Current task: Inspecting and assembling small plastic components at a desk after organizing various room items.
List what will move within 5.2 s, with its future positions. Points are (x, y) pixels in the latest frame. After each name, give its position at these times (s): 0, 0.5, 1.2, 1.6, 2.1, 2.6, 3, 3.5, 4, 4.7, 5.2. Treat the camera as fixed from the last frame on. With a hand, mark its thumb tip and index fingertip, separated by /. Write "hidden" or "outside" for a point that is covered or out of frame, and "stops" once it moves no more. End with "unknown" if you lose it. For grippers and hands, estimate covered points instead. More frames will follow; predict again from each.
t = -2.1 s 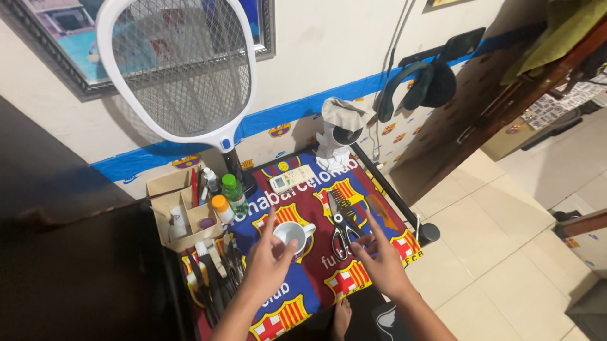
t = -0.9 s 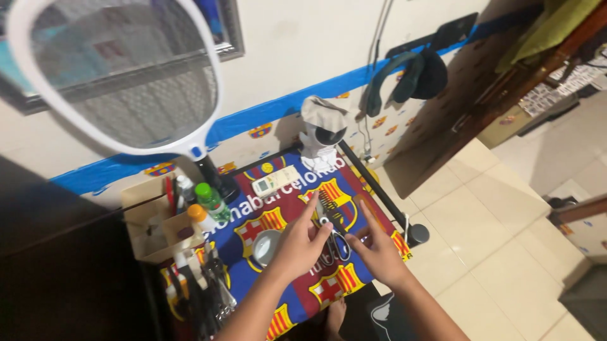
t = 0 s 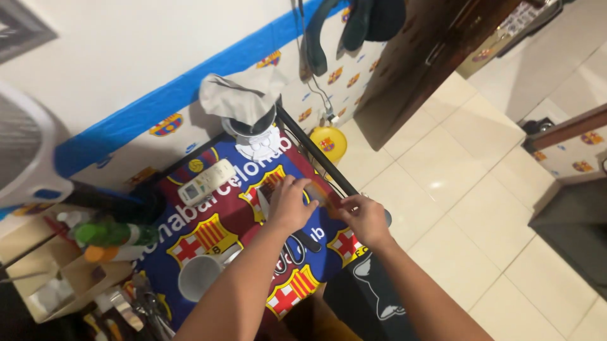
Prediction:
orange plastic comb: (324, 197) (320, 201) (290, 163) (192, 136) (173, 126) (189, 105) (175, 102) (173, 115) (172, 102) (160, 103) (153, 95)
light grey cloth: (239, 97) (239, 97) (239, 97) (239, 97) (208, 82) (190, 100) (175, 103) (182, 139) (177, 162) (187, 143) (209, 172)
left hand: (315, 204)/(308, 181) (318, 204)/(309, 176) (274, 137)/(279, 137) (132, 122)/(157, 131) (108, 155)/(132, 136) (102, 167)/(133, 140) (82, 186)/(112, 160) (9, 194)/(70, 184) (16, 191)/(63, 177) (2, 206)/(36, 158) (5, 195)/(20, 165)
right hand: (342, 211)/(344, 203) (331, 217)/(339, 205) (298, 174)/(289, 177) (237, 96)/(243, 90) (163, 64)/(171, 63) (91, 165)/(40, 138) (49, 189)/outside (66, 211)/outside (8, 226)/outside (42, 132)/(52, 121) (97, 187)/(128, 176)

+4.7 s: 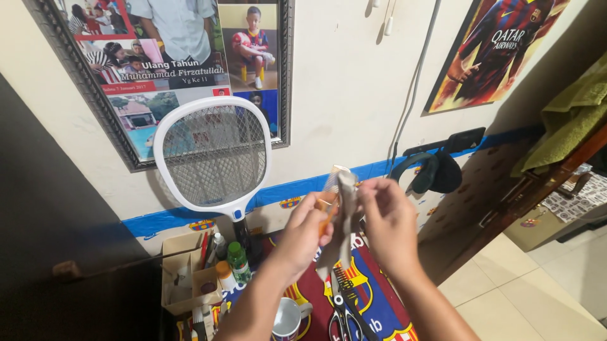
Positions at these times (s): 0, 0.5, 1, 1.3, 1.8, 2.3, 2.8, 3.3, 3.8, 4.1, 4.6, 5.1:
orange plastic comb: (331, 197) (334, 193) (333, 201) (330, 209) (325, 223) (321, 223) (320, 219) hidden hidden hidden (342, 202) (316, 197)
light grey cloth: (341, 220) (343, 242) (357, 232) (351, 217) (360, 210) (363, 211) (355, 211) (359, 189) (347, 204) (356, 199) (361, 226) (329, 231)
left hand: (324, 215)/(338, 202) (344, 209)/(343, 202) (327, 215)/(336, 212) (339, 221)/(337, 217) (342, 220)/(339, 222) (336, 221)/(334, 224) (337, 217)/(334, 218) (336, 224)/(342, 197) (333, 223)/(347, 214) (342, 226)/(348, 218) (342, 225)/(339, 208) (317, 200)/(327, 198)
right hand: (361, 194)/(357, 192) (348, 218)/(356, 218) (375, 213)/(365, 212) (361, 220)/(353, 207) (365, 207)/(361, 206) (367, 205)/(361, 202) (364, 205)/(358, 198) (369, 221)/(358, 194) (373, 226)/(357, 198) (368, 231)/(352, 202) (372, 224)/(361, 210) (358, 251)/(343, 223)

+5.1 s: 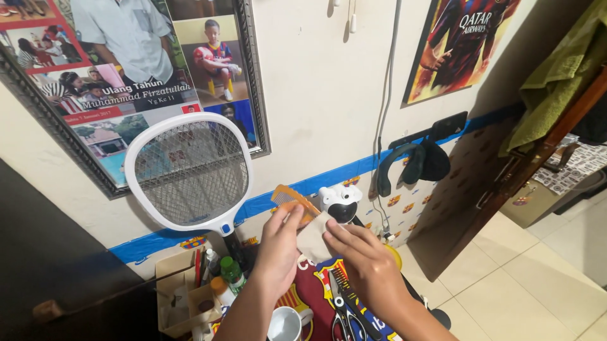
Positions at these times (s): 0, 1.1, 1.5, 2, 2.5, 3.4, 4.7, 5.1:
orange plastic comb: (298, 205) (314, 205) (317, 212) (312, 209) (301, 207) hidden (323, 212) (330, 211)
light grey cloth: (315, 238) (326, 241) (342, 213) (360, 219) (342, 213) hidden (349, 227) (350, 224)
left hand: (299, 207)/(310, 205) (316, 216)/(321, 210) (304, 206)/(323, 203) (293, 205)/(320, 198) (301, 210)/(323, 205) (294, 206)/(327, 201) (304, 209)/(317, 200) (319, 211)/(330, 202)
right hand: (343, 256)/(325, 228) (342, 237)/(339, 226) (347, 237)/(339, 219) (341, 246)/(330, 212) (331, 257)/(317, 212) (329, 251)/(312, 210) (368, 245)/(351, 214) (374, 247)/(353, 213)

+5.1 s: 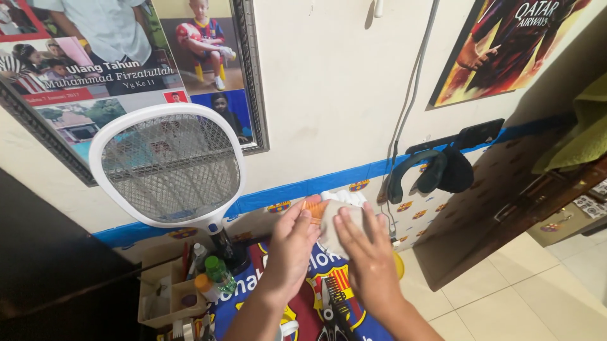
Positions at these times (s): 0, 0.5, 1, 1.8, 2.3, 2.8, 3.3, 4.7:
orange plastic comb: (316, 209) (310, 216) (306, 224) (301, 220) (321, 199) (334, 196) (335, 208) (278, 320)
light grey cloth: (338, 226) (347, 231) (393, 239) (325, 198) (334, 208) stops
left hand: (303, 208)/(318, 199) (292, 211)/(303, 201) (284, 214)/(293, 210) (279, 207)/(285, 201) (308, 196)/(314, 190) (319, 197)/(318, 180) (303, 208)/(305, 199) outside/(235, 332)
right hand: (361, 255)/(340, 216) (372, 250)/(351, 220) (388, 204)/(385, 211) (337, 195)/(331, 192) (363, 203)/(355, 206) (387, 214)/(378, 204) (378, 224)/(365, 225) (254, 336)/(255, 327)

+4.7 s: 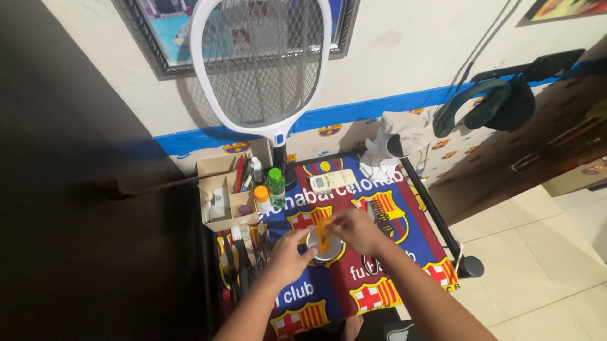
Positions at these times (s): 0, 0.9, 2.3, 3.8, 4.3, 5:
orange plastic comb: (322, 234) (320, 245) (323, 217) stops
clear pen with black grip: hidden hidden hidden (335, 149) (339, 140) (383, 113)
clear pen cap: hidden hidden hidden (319, 150) (323, 133) (362, 86)
left hand: (315, 250)/(309, 228) (314, 234)/(311, 231) (311, 238)/(303, 222) (310, 143)/(311, 145) (321, 136)/(319, 126) (357, 78)/(359, 70)
right hand: (331, 229)/(330, 224) (330, 237)/(330, 231) (349, 236)/(344, 221) (351, 148)/(351, 147) (355, 155)/(357, 153) (405, 148)/(399, 143)

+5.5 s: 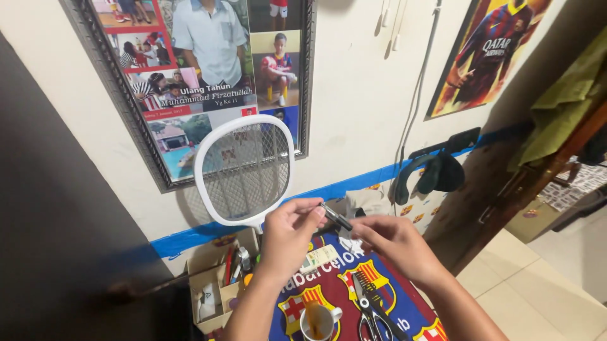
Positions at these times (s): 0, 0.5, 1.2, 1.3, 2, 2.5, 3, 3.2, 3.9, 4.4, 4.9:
clear pen with black grip: (344, 223) (337, 229) (348, 230) (346, 227) (344, 235) (354, 235) (363, 236) (365, 239) (348, 232) (368, 257) (379, 253)
clear pen cap: (328, 210) (326, 221) (312, 217) (312, 221) (310, 221) (309, 217) (311, 218) (309, 218) (312, 218) (326, 209) (333, 213)
left hand: (321, 211)/(322, 202) (319, 223)/(320, 213) (296, 226)/(300, 217) (296, 225)/(300, 215) (297, 224)/(302, 209) (296, 221)/(300, 205) (299, 221)/(303, 206) (297, 221)/(301, 206) (300, 221)/(304, 205) (306, 214)/(309, 211) (313, 224)/(316, 221)
right hand: (359, 229)/(350, 228) (338, 233)/(335, 236) (367, 208)/(354, 198) (363, 211)/(354, 199) (342, 240)/(335, 218) (370, 218)/(361, 208) (351, 239)/(348, 220) (351, 243)/(347, 222) (355, 238)/(344, 233) (367, 225)/(347, 228) (374, 219)/(356, 222)

